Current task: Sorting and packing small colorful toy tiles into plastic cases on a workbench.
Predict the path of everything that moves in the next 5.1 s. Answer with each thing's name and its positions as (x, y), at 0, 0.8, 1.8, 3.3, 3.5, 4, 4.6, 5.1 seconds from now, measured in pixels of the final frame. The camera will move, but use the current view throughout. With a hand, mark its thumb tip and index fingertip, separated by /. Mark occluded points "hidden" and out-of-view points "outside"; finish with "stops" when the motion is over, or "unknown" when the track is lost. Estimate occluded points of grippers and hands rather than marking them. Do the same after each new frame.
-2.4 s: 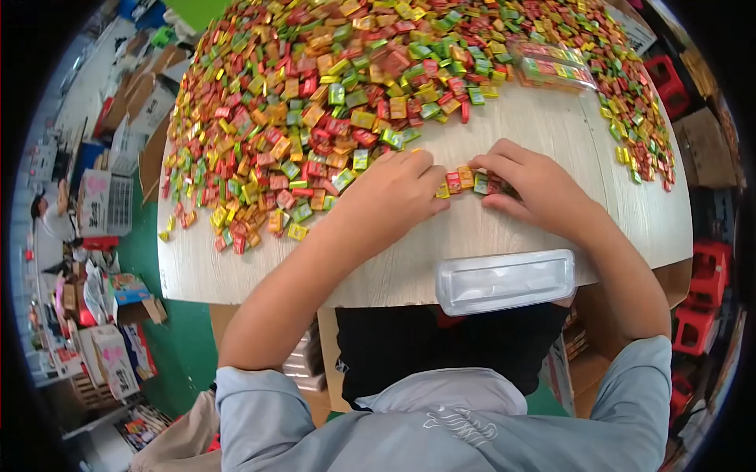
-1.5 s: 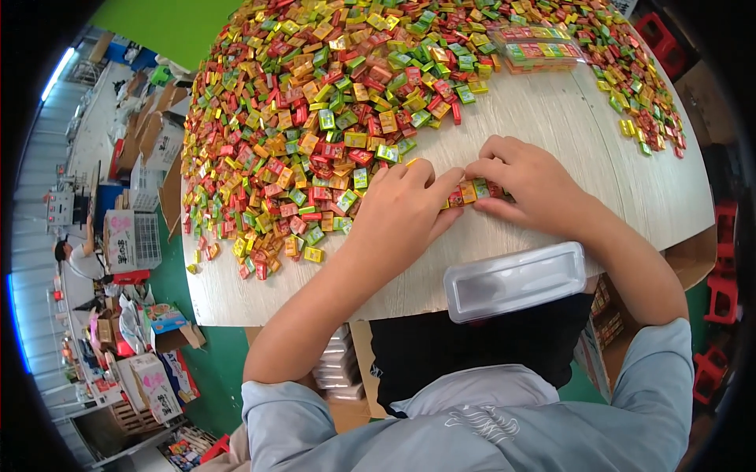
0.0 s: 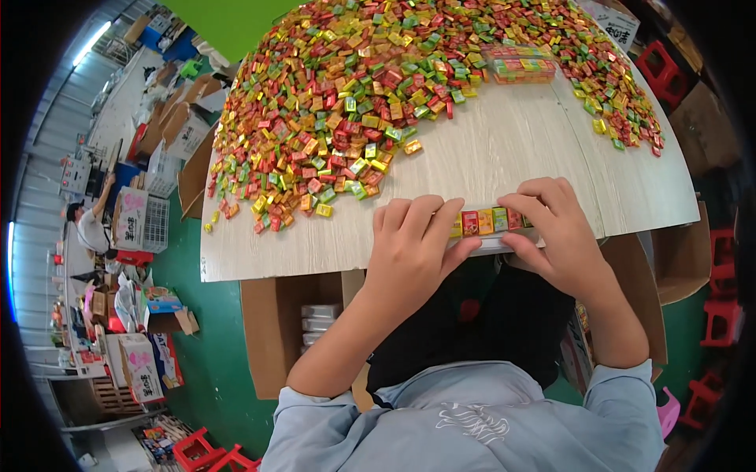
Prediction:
row of colorful tiles: (486, 222) (485, 217) (491, 219) (554, 135) (542, 120) (533, 92) stops
left hand: (471, 241)/(457, 207) (459, 252)/(454, 208) (476, 261)/(487, 214) (456, 249)/(420, 193) (429, 250)/(399, 205) (419, 244)/(410, 218) (408, 240)/(405, 223) (388, 187)/(386, 171)
right hand: (508, 241)/(502, 206) (521, 244)/(515, 205) (512, 252)/(525, 202) (582, 142)/(581, 129) (566, 133)/(562, 119) (550, 99)/(545, 84) (546, 96)/(543, 82) (468, 114)/(457, 94)

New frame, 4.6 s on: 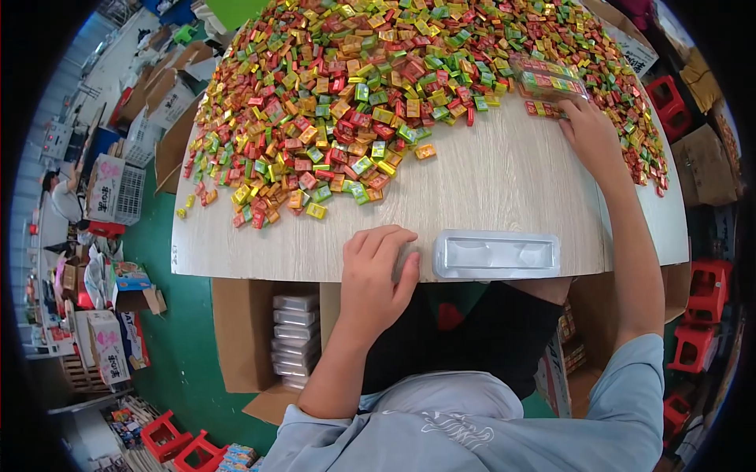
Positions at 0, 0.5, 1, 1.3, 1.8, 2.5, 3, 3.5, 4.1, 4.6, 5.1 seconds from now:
left hand: (410, 255)/(409, 236) (399, 197)/(398, 178) (434, 175)/(439, 153) (429, 177)/(440, 154) (413, 180)/(420, 170) (424, 177)/(430, 172) (406, 189)/(426, 177) (413, 181)/(427, 175) (452, 183)/(451, 167) (457, 192)/(460, 165) (458, 190)/(460, 162)
right hand: (565, 120)/(565, 105) (487, 125)/(479, 101) (478, 153)/(470, 126) (489, 156)/(474, 127) (487, 151)/(469, 118) (491, 156)/(477, 127) (482, 145)/(464, 122) (491, 150)/(486, 138) (482, 186)/(479, 167) (491, 151)/(485, 131) (495, 132)/(488, 106)

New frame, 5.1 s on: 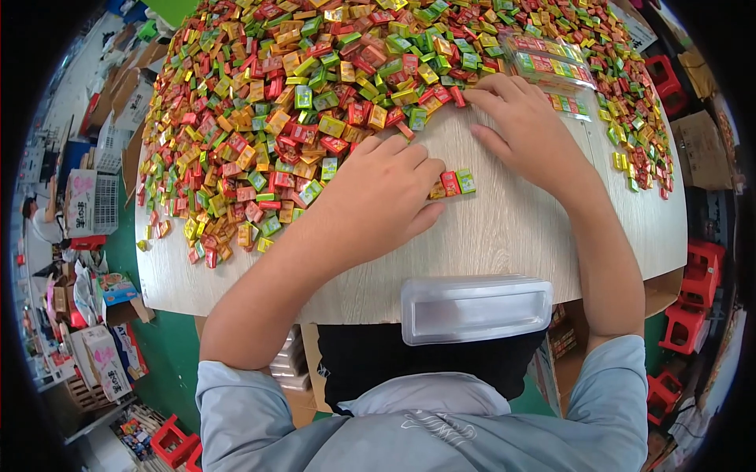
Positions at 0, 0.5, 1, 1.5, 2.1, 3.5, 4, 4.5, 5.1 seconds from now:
red tile: (457, 97) (457, 97) (457, 97) (457, 97) (457, 97) (482, 112) (496, 128) (517, 156) (518, 177)
left hand: (433, 205)/(435, 170) (432, 208)/(434, 171) (432, 209)/(434, 170) (432, 205)/(434, 170) (433, 206)/(436, 176) (416, 169)/(424, 135) (407, 187)/(397, 174) (394, 203)/(390, 187) (414, 232)/(402, 214)
right hand: (480, 127)/(470, 95) (502, 179)/(494, 169) (499, 173)/(484, 156) (497, 192)/(476, 154) (495, 201)/(479, 173) (490, 156)/(480, 126) (497, 151)/(499, 141) (510, 171)/(512, 161) (505, 195)/(498, 173)

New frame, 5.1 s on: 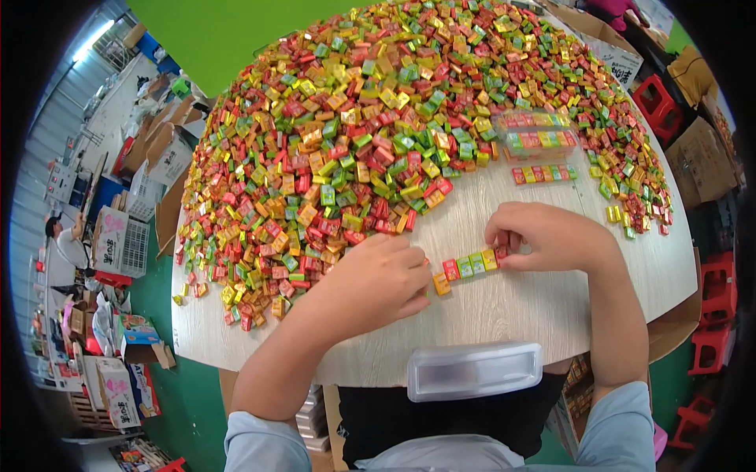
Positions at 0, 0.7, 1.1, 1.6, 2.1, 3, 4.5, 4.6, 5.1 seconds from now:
green tile: (477, 263) (477, 263) (477, 263) (477, 263) (476, 258) (475, 263) (486, 214) stops
pinkish-orange tile: hidden (431, 238) (431, 238) (431, 238) (431, 238) (431, 238) (453, 223) (468, 224) (476, 237)
left hand: (424, 305)/(413, 290) (432, 282)/(432, 256) (439, 292)/(433, 257) (436, 283)/(443, 245) (438, 284)/(435, 255) (433, 285)/(437, 258) (439, 244)/(447, 223) (455, 251)/(463, 228) (468, 277)/(472, 241)
right hand: (504, 266)/(497, 246) (499, 266)/(483, 241) (501, 263)/(488, 238) (498, 264)/(488, 239) (493, 267)/(486, 241) (494, 270)/(485, 248) (491, 225)/(489, 198) (488, 222)/(487, 196) (490, 236)/(480, 203)

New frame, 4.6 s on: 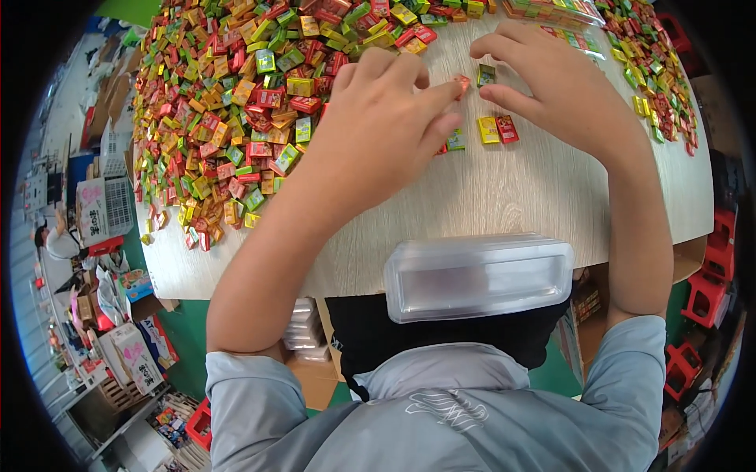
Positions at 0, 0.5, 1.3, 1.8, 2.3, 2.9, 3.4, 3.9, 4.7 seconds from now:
pinkish-orange tile: (462, 85) (474, 103) (478, 143) (480, 139) (480, 139) (481, 136) stops
left hand: (446, 118)/(455, 89) (466, 152)/(469, 107) (462, 177)/(476, 137) (406, 157)/(415, 113) (411, 168)/(417, 122) (430, 158)/(440, 112) (431, 153)/(435, 110) (435, 155)/(432, 120) (451, 156)/(451, 121)
right hand: (490, 85)/(486, 53) (493, 101)/(478, 61) (504, 111)/(482, 60) (523, 140)/(511, 99) (500, 158)/(496, 120) (494, 152)/(478, 114) (493, 144)/(473, 112) (524, 147)/(479, 114) (498, 147)/(479, 119)

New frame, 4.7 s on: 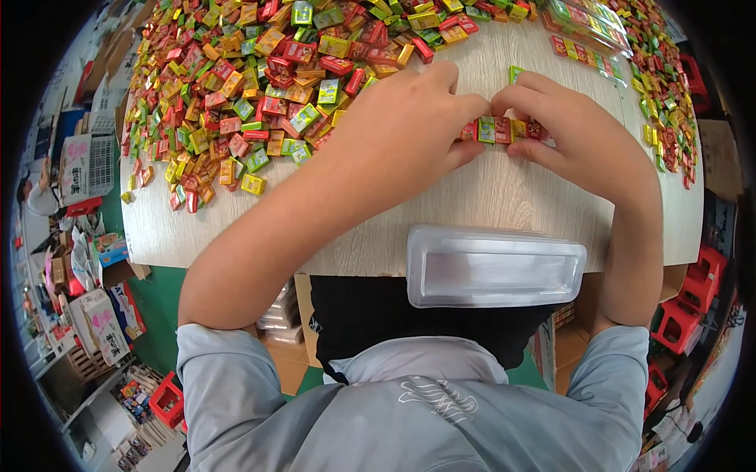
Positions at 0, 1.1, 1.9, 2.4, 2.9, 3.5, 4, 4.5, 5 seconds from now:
row of colorful tiles: (487, 130) (521, 210) (507, 249) (499, 250) (503, 255) (508, 263) stops
red tile: (534, 131) hidden (574, 289) hidden hidden (566, 280) (566, 286) (565, 289) (565, 293)
pinkish-orange tile: (502, 130) (531, 197) (520, 238) (517, 239) (520, 245) (526, 250) (528, 252) (526, 254) (530, 249)
left hand: (469, 145)/(475, 111) (491, 227)/(510, 182) (487, 258)/(481, 223) (464, 268)/(459, 249) (426, 272)/(406, 222) (437, 287)/(444, 240) (446, 280)/(461, 238) (447, 279)/(449, 232) (451, 278)/(455, 231)
right hand: (515, 145)/(503, 115) (543, 233)/(556, 194) (529, 269)/(537, 231) (523, 269)/(544, 234) (513, 274)/(543, 239) (561, 271)/(577, 238) (563, 275)/(578, 250) (561, 278)/(577, 252) (563, 282)/(586, 277)

